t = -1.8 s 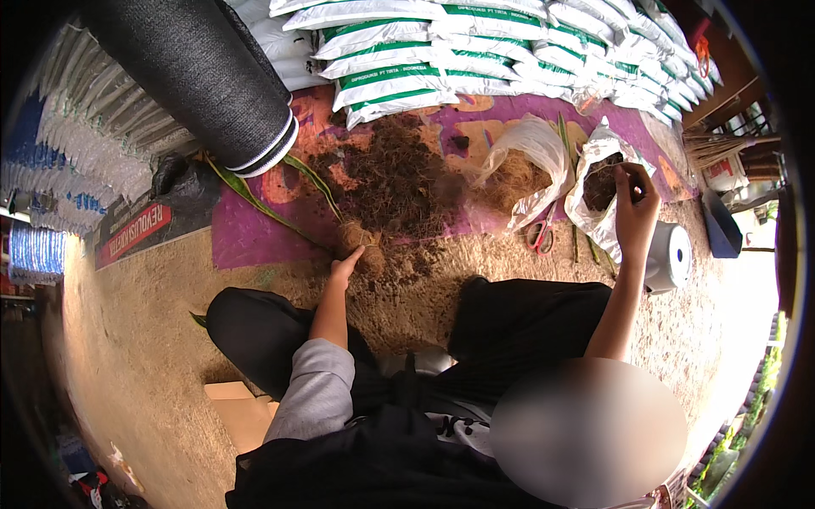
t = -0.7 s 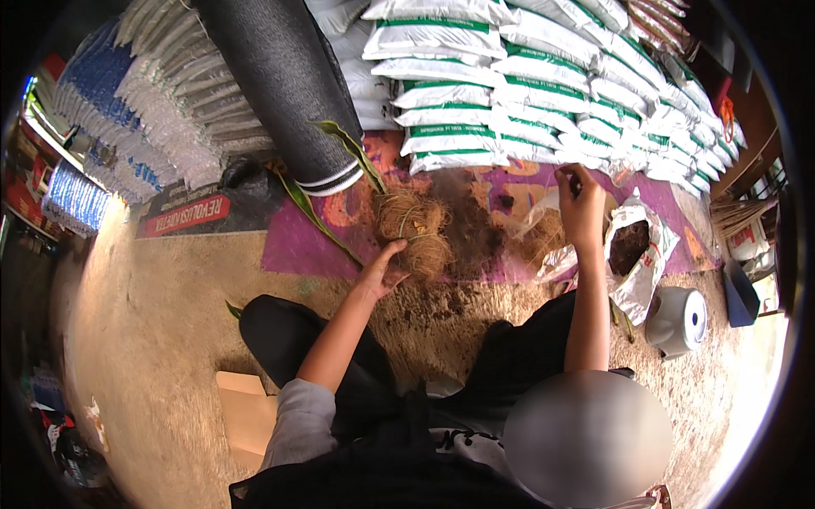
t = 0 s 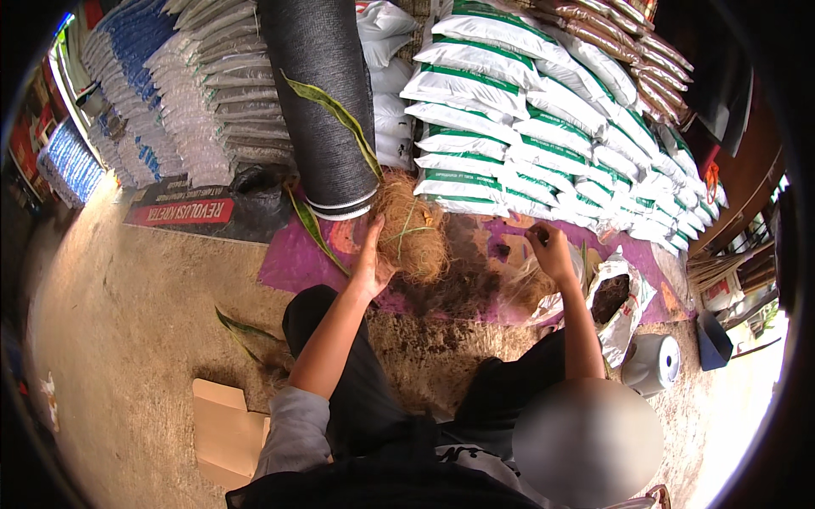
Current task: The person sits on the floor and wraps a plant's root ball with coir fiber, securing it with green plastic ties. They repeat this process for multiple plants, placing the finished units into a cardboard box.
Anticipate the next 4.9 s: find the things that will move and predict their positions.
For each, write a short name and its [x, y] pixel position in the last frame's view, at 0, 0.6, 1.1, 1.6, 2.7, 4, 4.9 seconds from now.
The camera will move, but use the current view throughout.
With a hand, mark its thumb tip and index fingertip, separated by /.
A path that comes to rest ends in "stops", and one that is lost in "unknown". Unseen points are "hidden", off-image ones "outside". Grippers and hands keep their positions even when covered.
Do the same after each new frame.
snake plant with coir-wrapped root ball: [410, 229] [430, 265] [433, 252] [414, 250] [434, 260] [455, 317] [457, 327]
green plastic tie: [407, 229] [431, 256] [422, 250] [414, 244] [423, 267] [449, 342] [455, 348]
left hand: [376, 217]/[394, 214] [403, 235]/[419, 235] [410, 235]/[426, 240] [386, 223]/[404, 225] [401, 236]/[422, 239] [457, 302]/[462, 298] [468, 318]/[466, 309]
right hand: [530, 231]/[532, 232] [415, 203]/[416, 195] [433, 259]/[435, 250] [457, 287]/[458, 279] [457, 285]/[456, 276] [502, 276]/[502, 262] [464, 278]/[477, 284]

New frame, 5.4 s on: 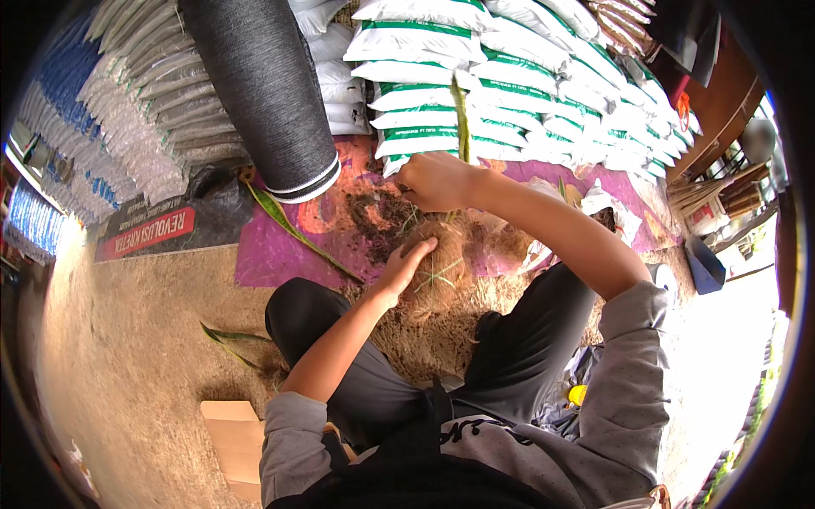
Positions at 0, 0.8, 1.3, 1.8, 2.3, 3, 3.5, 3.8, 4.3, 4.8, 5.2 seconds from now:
snake plant with coir-wrapped root ball: [437, 267] [385, 217] [355, 207] [359, 208] [352, 213] [356, 211] [346, 207] [346, 206] [385, 216] [418, 220] [440, 246]
green plastic tie: [437, 274] [405, 212] [433, 218] [367, 209] [361, 213] [372, 212] [391, 220] [396, 227] [378, 223] [412, 231] [437, 260]
left hand: [432, 242]/[433, 236] [351, 195]/[369, 192] [316, 193]/[328, 186] [330, 198]/[339, 188] [323, 201]/[337, 189] [311, 202]/[328, 189] [303, 202]/[313, 193] [303, 203]/[313, 194] [342, 204]/[367, 193] [383, 203]/[405, 206] [412, 220]/[428, 228]
right hand: [417, 194]/[415, 190] [506, 206]/[510, 206] [543, 243]/[543, 234] [389, 215]/[389, 204] [370, 213]/[371, 207] [410, 226]/[412, 224] [451, 231]/[452, 231] [450, 240]/[450, 239] [416, 228]/[414, 219] [430, 221]/[425, 211] [430, 202]/[419, 188]

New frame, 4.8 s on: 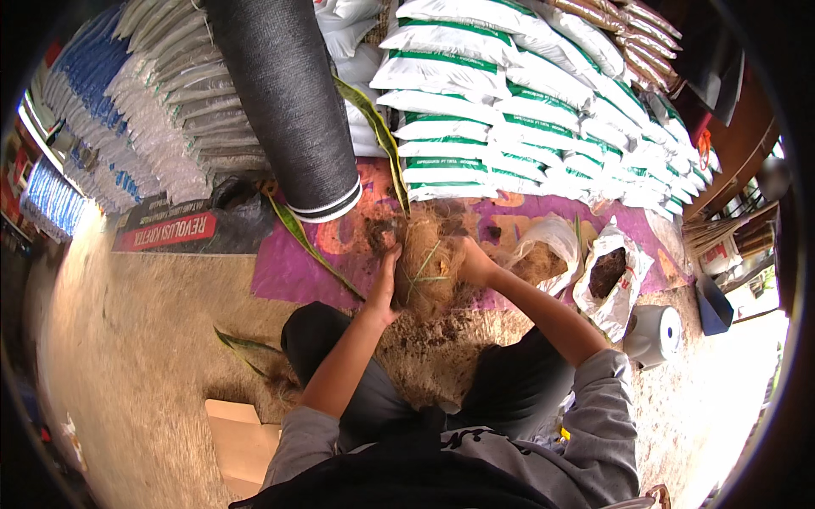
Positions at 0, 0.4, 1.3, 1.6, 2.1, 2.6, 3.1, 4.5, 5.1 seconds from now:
snake plant with coir-wrapped root ball: [428, 261] [447, 286] [449, 286] [454, 281] [452, 281] [443, 274] [408, 247] [402, 232] [415, 262]
green plastic tie: [422, 270] [443, 299] [447, 307] [453, 316] [452, 308] [438, 270] [412, 251] [414, 243] [416, 275]
left hand: [395, 244]/[417, 245] [422, 262]/[438, 267] [452, 280]/[442, 265] [458, 280]/[451, 264] [457, 275]/[448, 262] [417, 241]/[417, 246] [384, 233]/[401, 229] [404, 241]/[389, 229] [388, 257]/[405, 248]
right hand: [440, 262]/[436, 252] [442, 243]/[432, 228] [501, 181]/[498, 182] [449, 258]/[439, 264] [447, 241]/[450, 241] [440, 229]/[436, 221] [427, 258]/[428, 253] [413, 266]/[457, 220] [418, 286]/[428, 254]

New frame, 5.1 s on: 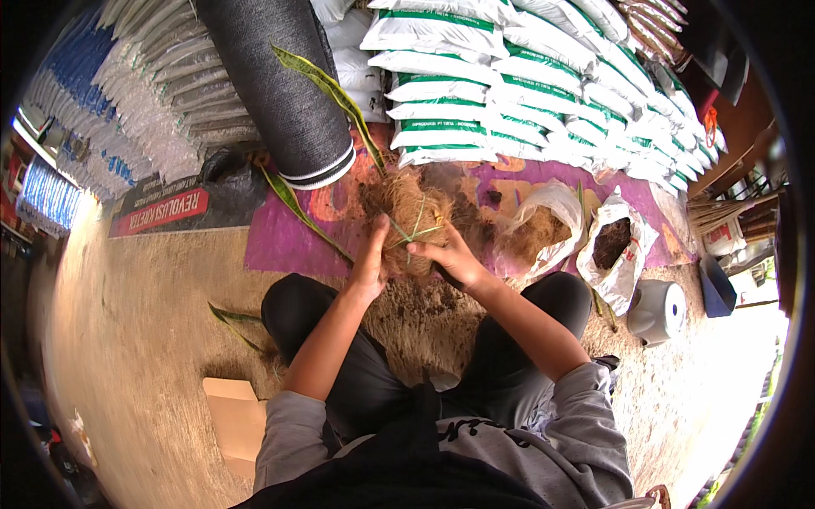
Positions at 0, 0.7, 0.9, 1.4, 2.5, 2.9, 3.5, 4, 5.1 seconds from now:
snake plant with coir-wrapped root ball: [407, 221] [403, 260] [401, 268] [404, 275] [382, 245] [398, 285] stops
green plastic tie: [409, 235] [407, 263] [403, 272] hidden hidden hidden hidden hidden hidden
tangled green plastic tie: hidden [293, 289] [293, 289] [293, 289] [293, 289] [293, 289] [259, 237] [331, 127] [454, 209]
left hand: [377, 216]/[397, 208] [356, 285]/[344, 268] [354, 289]/[343, 275] [361, 287]/[348, 274] [240, 316]/[244, 313] [305, 290]/[294, 289] [265, 237]/[269, 238] [321, 138]/[331, 134] [392, 133]/[404, 138]
right hand: [410, 246]/[423, 213] [398, 274]/[414, 265] [391, 284]/[416, 278] [393, 294]/[424, 282] [387, 252]/[390, 237] [403, 255]/[403, 241] [402, 237]/[401, 227] [378, 185]/[372, 160] [477, 157]/[468, 160]

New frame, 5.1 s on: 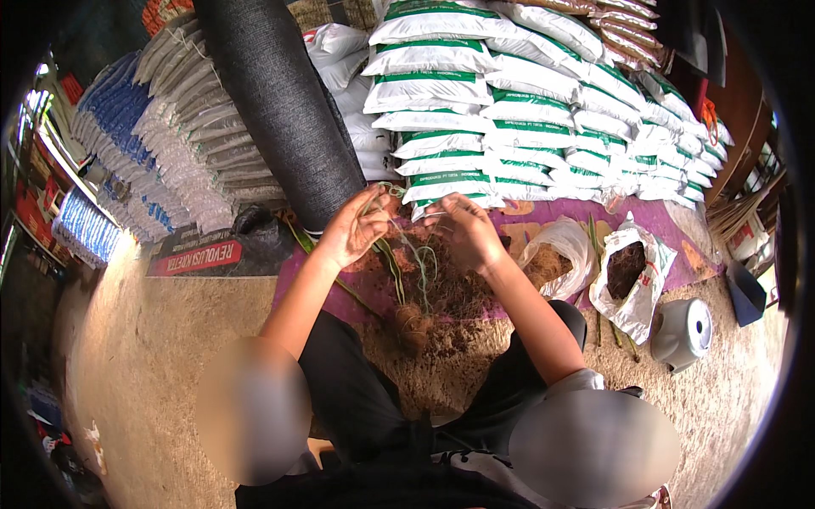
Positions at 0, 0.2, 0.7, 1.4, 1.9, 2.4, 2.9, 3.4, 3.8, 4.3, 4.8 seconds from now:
tangled green plastic tie: [415, 244] [418, 252] [312, 256] [436, 262] [436, 250] [439, 245] [448, 258] [447, 261] [447, 265] [435, 248] [450, 262]
left hand: [371, 188]/[383, 191] [364, 206]/[360, 205] [199, 232]/[196, 234] [276, 261]/[257, 260] [370, 243]/[367, 226] [429, 248]/[436, 251] [436, 260]/[441, 261] [442, 264]/[444, 264] [445, 263]/[442, 257] [428, 245]/[429, 242] [448, 261]/[448, 257]
right hand: [448, 201]/[442, 204] [480, 185]/[477, 188] [505, 184]/[503, 186] [466, 202]/[462, 204] [461, 218]/[458, 219] [514, 216]/[509, 217] [525, 226]/[528, 218] [460, 271]/[461, 259] [459, 272]/[460, 262] [493, 239]/[494, 233] [463, 262]/[465, 253]

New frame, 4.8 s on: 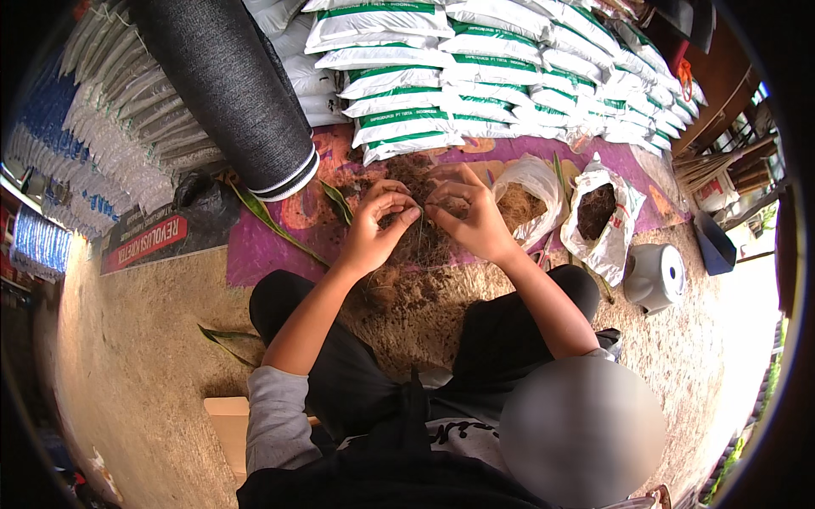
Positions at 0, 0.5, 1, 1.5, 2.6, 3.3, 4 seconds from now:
right hand: [435, 212]/[436, 201] [489, 162]/[488, 156] [438, 223]/[439, 208] [466, 189]/[467, 180] [456, 185]/[450, 180] [445, 198]/[443, 185] [437, 201]/[436, 191]

